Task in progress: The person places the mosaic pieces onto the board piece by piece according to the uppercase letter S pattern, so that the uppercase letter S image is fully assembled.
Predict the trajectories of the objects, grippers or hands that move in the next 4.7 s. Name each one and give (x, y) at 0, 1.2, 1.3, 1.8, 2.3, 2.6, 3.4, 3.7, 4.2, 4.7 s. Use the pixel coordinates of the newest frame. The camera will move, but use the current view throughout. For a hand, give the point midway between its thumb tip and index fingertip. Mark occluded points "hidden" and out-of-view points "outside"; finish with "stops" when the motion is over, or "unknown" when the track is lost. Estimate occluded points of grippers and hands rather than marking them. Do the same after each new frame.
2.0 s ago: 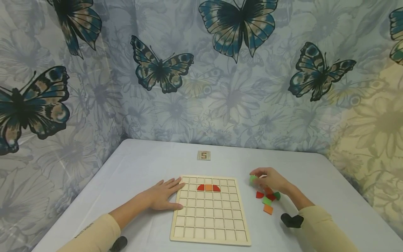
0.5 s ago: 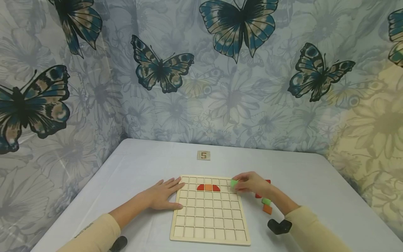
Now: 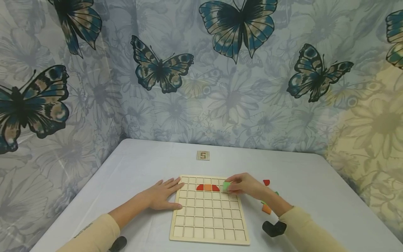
light green square tile: (226, 186) (209, 191) (207, 191) (203, 192) (200, 193) stops
right hand: (232, 186) (214, 191) (213, 191) (209, 192) (207, 193) (206, 193) (205, 192) (208, 184) (221, 176) (238, 169)

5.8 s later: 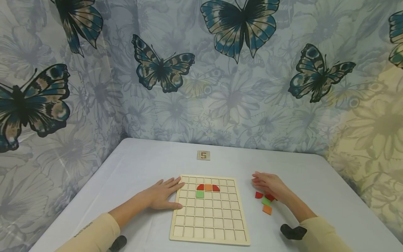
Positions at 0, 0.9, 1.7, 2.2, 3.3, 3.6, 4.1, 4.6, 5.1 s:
red quarter-circle tile: (259, 195) (259, 195) (258, 194) (259, 192) (251, 185) (246, 187) (241, 189) (234, 190) (226, 192)
right hand: (260, 175) (260, 188) (260, 193) (261, 192) (257, 188) (252, 190) (245, 190) (239, 191) (231, 193)

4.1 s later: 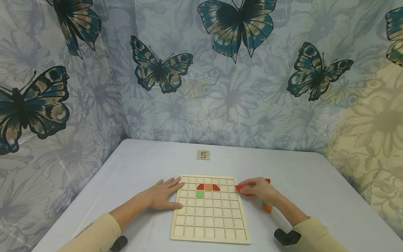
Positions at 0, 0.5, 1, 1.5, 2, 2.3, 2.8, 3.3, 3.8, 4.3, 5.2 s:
red quarter-circle tile: (240, 188) (234, 189) (226, 191) (217, 194) (209, 198) (206, 199) (202, 201) stops
right hand: (245, 189) (239, 190) (231, 192) (222, 195) (215, 198) (211, 199) (208, 201) (206, 201) (206, 201) (207, 198) (210, 194)

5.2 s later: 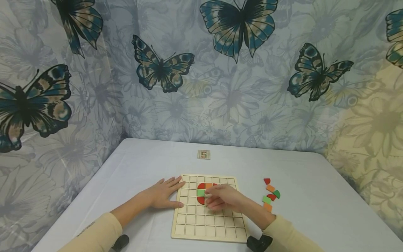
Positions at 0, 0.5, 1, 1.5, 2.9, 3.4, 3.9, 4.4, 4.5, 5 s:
right hand: (211, 193) (225, 180) (242, 173) (257, 178) (277, 193) (274, 196) (272, 203) (268, 206) stops

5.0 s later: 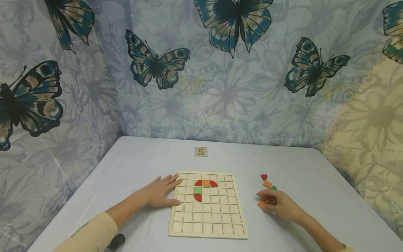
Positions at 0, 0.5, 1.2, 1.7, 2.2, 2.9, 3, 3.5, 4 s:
orange square tile: (262, 204) (262, 203) (258, 196) (250, 194) (238, 193) (225, 192) (223, 192) (215, 195) (209, 197)
right hand: (265, 203) (265, 203) (264, 197) (255, 193) (244, 191) (230, 190) (229, 191) (221, 193) (215, 195)

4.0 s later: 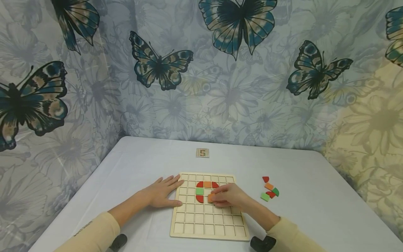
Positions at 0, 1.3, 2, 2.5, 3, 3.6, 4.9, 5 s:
right hand: (217, 196) (216, 196) (239, 180) (257, 175) (273, 177) (282, 179) (282, 189) (281, 189)

